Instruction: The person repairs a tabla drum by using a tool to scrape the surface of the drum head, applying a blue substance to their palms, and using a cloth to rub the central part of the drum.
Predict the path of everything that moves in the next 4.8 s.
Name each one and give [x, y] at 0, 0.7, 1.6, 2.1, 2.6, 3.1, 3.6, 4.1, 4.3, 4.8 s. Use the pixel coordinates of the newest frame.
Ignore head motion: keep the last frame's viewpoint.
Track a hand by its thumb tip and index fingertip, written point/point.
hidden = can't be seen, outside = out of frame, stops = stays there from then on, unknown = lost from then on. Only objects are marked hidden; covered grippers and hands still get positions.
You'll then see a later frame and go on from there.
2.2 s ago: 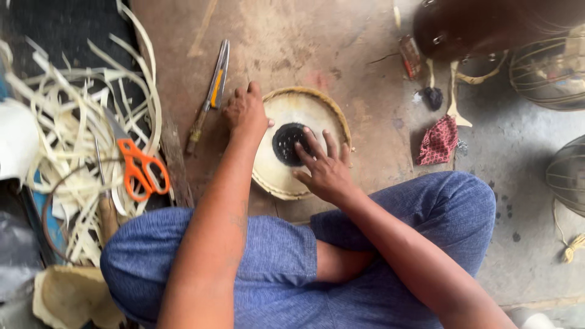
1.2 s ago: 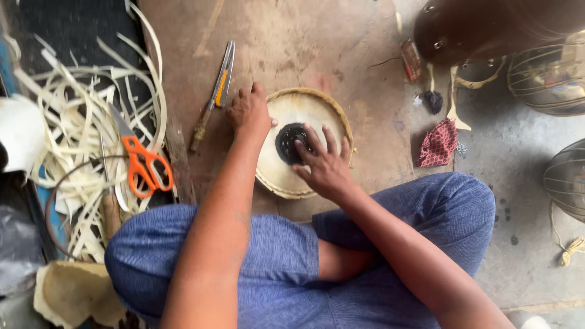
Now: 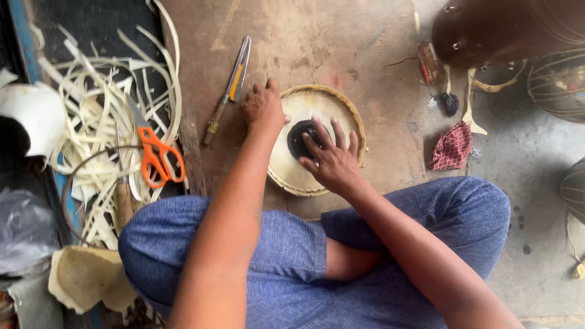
left hand: [289, 119]/[269, 84] [287, 117]/[268, 83] [281, 109]/[257, 88] [284, 110]/[262, 82] [281, 110]/[260, 86] [278, 109]/[258, 88] [280, 114]/[265, 89] [284, 113]/[267, 87] stops
right hand: [299, 158]/[304, 130] [298, 162]/[302, 131] [320, 150]/[330, 120] [295, 180]/[299, 147] [298, 168]/[307, 136] [321, 148]/[334, 115] [296, 168]/[304, 137] [300, 164]/[309, 130] [300, 161]/[310, 129] [303, 158]/[314, 123]

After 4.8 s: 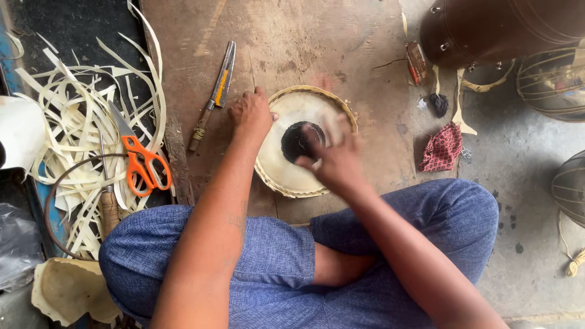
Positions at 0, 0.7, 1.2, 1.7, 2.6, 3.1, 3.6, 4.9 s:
left hand: [277, 115]/[257, 97] [271, 116]/[258, 100] [271, 116]/[257, 102] [272, 117]/[256, 104] [270, 117]/[256, 100] [270, 117]/[256, 100] [271, 117]/[254, 99] [280, 129]/[266, 118]
right hand: [298, 164]/[308, 128] [292, 160]/[300, 125] [287, 159]/[296, 125] [326, 139]/[344, 106] [296, 173]/[304, 133] [289, 171]/[297, 135] [389, 125]/[355, 126] [491, 215]/[507, 207]

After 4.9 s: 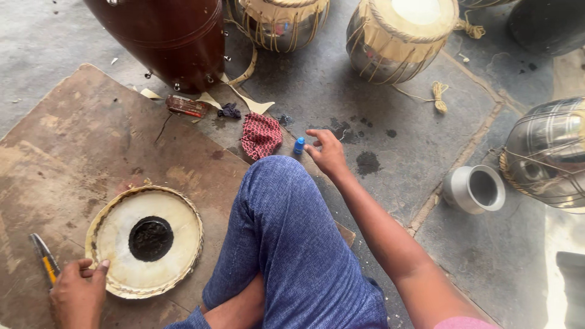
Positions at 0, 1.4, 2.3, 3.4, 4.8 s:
red patterned cloth: [261, 136] [261, 136] [261, 136] [243, 118] outside
left hand: [106, 264]/[87, 268] [95, 271]/[78, 275] [97, 269]/[80, 273] [160, 236]/[148, 225] [138, 273]/[154, 269]
right hand: [305, 148]/[308, 132] [344, 125]/[347, 133] [365, 151]/[359, 151] [235, 102]/[237, 111] [180, 248]/[163, 237]

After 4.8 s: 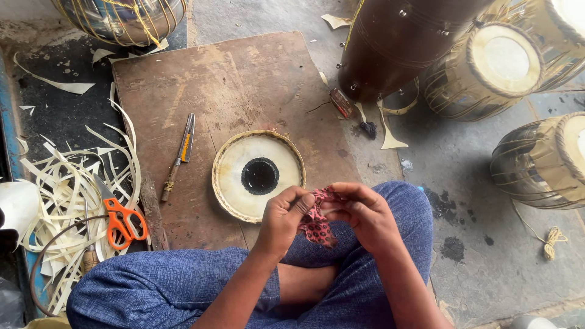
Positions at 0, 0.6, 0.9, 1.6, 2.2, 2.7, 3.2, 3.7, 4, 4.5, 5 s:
red patterned cloth: [319, 218] [379, 202] [476, 239] [442, 279] [452, 276] stops
small blue flip-top bottle: [420, 189] [420, 189] [420, 189] [420, 189] [440, 201] [516, 246] [526, 243] [553, 261] [548, 263] [523, 257] [523, 251]
left hand: [313, 196]/[316, 202] [333, 247]/[320, 221] [332, 250]/[318, 220] [409, 189]/[444, 211] [462, 210]/[464, 207] [497, 252]/[503, 234] [501, 255]/[502, 237] [499, 204]/[504, 215] [482, 201]/[498, 215] [466, 203]/[501, 218] unknown
right hand: [345, 202]/[335, 186] [376, 183]/[367, 184] [478, 218]/[473, 229] [442, 255]/[440, 262] [437, 198]/[444, 191] [515, 252]/[517, 247] [524, 256]/[511, 239] [534, 270]/[525, 253] [519, 276]/[517, 257] [482, 274]/[490, 252] [481, 273]/[487, 250]

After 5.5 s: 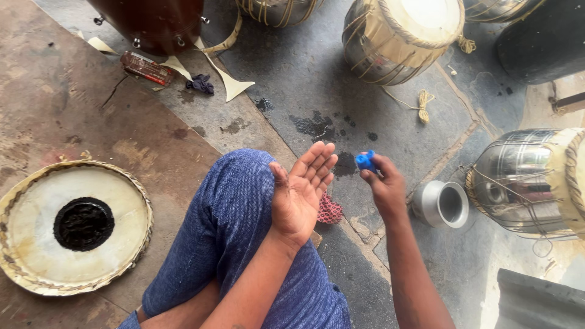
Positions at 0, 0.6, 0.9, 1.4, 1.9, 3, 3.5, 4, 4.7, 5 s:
small blue flip-top bottle: [367, 164] [355, 168] [360, 167] [341, 157] [306, 136] [299, 127] stops
left hand: [269, 165]/[321, 143] [275, 169]/[323, 148] [273, 172]/[324, 150] [230, 203]/[293, 174] [188, 217]/[253, 181] [152, 245]/[213, 210] [72, 276]/[146, 233] [251, 230]/[296, 208] [354, 164]/[349, 136] [349, 159]/[349, 133]
right hand: [359, 172]/[365, 157] [353, 176]/[358, 162] [356, 172]/[363, 160] [340, 152]/[348, 135] [303, 128]/[311, 119] [348, 177]/[352, 177] [351, 162]/[352, 170] [371, 163]/[372, 174] [370, 177]/[372, 173] [370, 176]/[373, 172]

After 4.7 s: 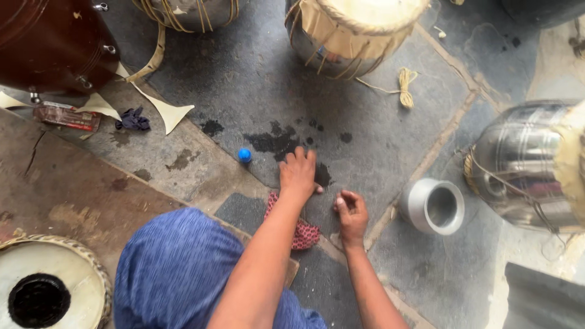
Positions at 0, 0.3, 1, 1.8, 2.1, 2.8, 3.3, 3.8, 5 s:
left hand: [318, 189]/[307, 158] [313, 182]/[308, 153] [338, 172]/[351, 167] [318, 190]/[316, 146] [325, 187]/[303, 148] [285, 187]/[332, 165] [297, 177]/[333, 161] [264, 160]/[320, 142] [293, 184]/[315, 152]
right hand: [340, 199]/[343, 193] [340, 199]/[343, 193] [339, 197]/[341, 192] [323, 216]/[318, 189] [331, 209]/[328, 176] [316, 217]/[332, 169] [352, 170]/[345, 150] [310, 211]/[313, 195] [318, 233]/[316, 192]

